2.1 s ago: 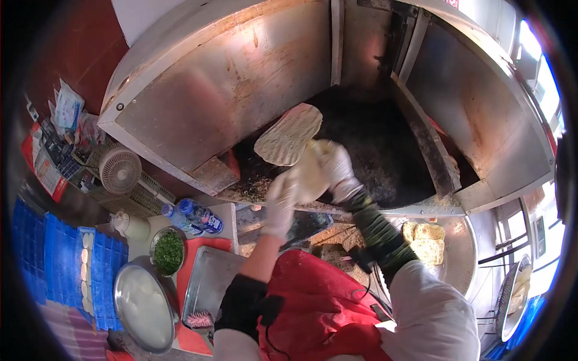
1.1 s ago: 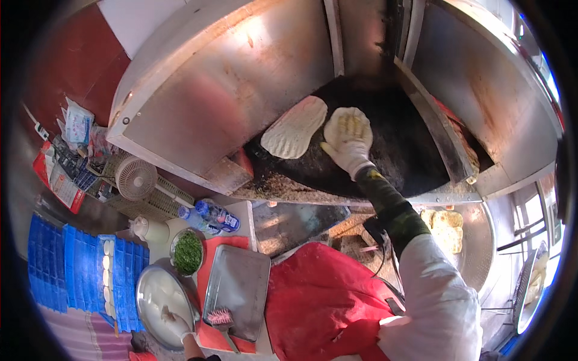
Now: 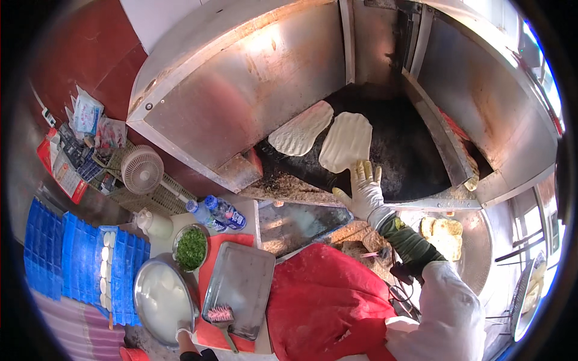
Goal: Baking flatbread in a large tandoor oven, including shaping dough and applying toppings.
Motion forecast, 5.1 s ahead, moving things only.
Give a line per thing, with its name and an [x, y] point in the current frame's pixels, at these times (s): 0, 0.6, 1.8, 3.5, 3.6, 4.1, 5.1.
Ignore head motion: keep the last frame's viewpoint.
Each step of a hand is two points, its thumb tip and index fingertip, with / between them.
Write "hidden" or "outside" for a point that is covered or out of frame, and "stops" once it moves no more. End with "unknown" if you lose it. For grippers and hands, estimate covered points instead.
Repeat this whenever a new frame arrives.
first flatbread dough piece: [346, 142] [342, 142] [337, 141] [318, 137] stops
second flatbread dough piece: hidden hidden [168, 317] [235, 278] [232, 278] [242, 260] [369, 139]
left hand: [188, 327]/[187, 328] [184, 331]/[185, 331] [158, 324]/[160, 316] [230, 282]/[230, 280] [231, 281]/[231, 279] [233, 259]/[239, 257] [209, 244]/[207, 233]
right hand: [334, 189]/[353, 161] [324, 185]/[329, 162] [327, 147]/[343, 120] [247, 300]/[237, 290] [242, 295]/[234, 283] [241, 264]/[241, 262] [358, 140]/[373, 119]

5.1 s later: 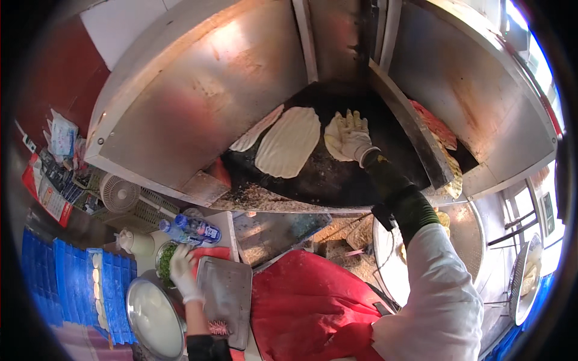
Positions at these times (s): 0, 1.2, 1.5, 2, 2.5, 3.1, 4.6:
second flatbread dough piece: [341, 138] [329, 152] [321, 153] [325, 156] [328, 151] [319, 150] [301, 151]
third flatbread dough piece: hidden hidden hidden hidden [172, 322] [169, 327] [220, 286]
left hand: [188, 259]/[185, 249] [178, 317]/[182, 318] [171, 310]/[175, 311] [169, 318]/[172, 315] [161, 324]/[167, 320] [164, 326]/[166, 323] [217, 289]/[213, 287]
right hand: [329, 141]/[345, 116] [282, 222]/[294, 178] [324, 198]/[344, 164] [303, 196]/[319, 159] [317, 161]/[330, 136] [292, 167]/[310, 134] [225, 299]/[208, 280]

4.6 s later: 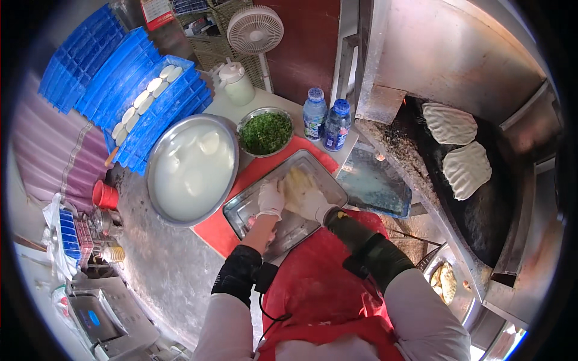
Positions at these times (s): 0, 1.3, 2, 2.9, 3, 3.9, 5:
third flatbread dough piece: [293, 188] [480, 187] [485, 200] [476, 197] [476, 197] [464, 195] [469, 190]
left hand: [284, 187]/[281, 182] [412, 168]/[413, 163] [188, 181]/[188, 171] [189, 190]/[188, 183] [189, 191]/[188, 184] [187, 193]/[187, 186] [213, 173]/[214, 161]
right hand: [289, 204]/[292, 175] [471, 184]/[491, 181] [455, 204]/[481, 199] [446, 227]/[471, 222] [441, 233]/[465, 226] [473, 182]/[491, 176] [460, 185]/[488, 181]

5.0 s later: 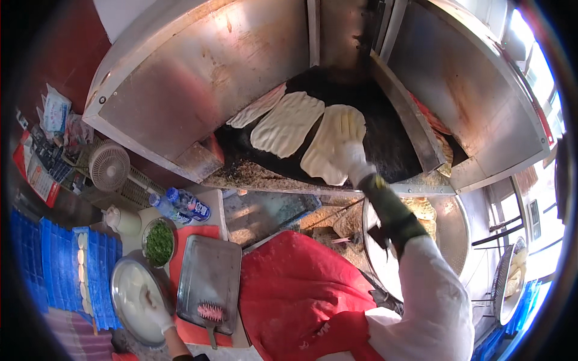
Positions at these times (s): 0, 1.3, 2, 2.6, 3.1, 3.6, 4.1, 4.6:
third flatbread dough piece: [333, 144] [326, 141] [313, 143] stops
dark blue plastic bottle: [189, 204] [187, 205] [275, 150] [285, 107] [351, 139] [358, 113] [362, 135] [357, 160]
pink spiked dough roller: [210, 312] [210, 312] [210, 312] [210, 312] [210, 312] [212, 312] [229, 187] [240, 138]
left hand: [151, 298]/[145, 290] [182, 198]/[167, 198] [207, 210]/[191, 187] [172, 298]/[168, 290] [197, 322]/[186, 313] [219, 336]/[199, 327] [230, 241]/[223, 218] [233, 192]/[233, 162]
right hand: [319, 150]/[343, 119] [284, 193]/[311, 158] [291, 176]/[295, 141] [299, 125]/[300, 103] [368, 170]/[373, 140] [367, 146]/[381, 121] [358, 161]/[360, 142] [358, 193]/[358, 165]

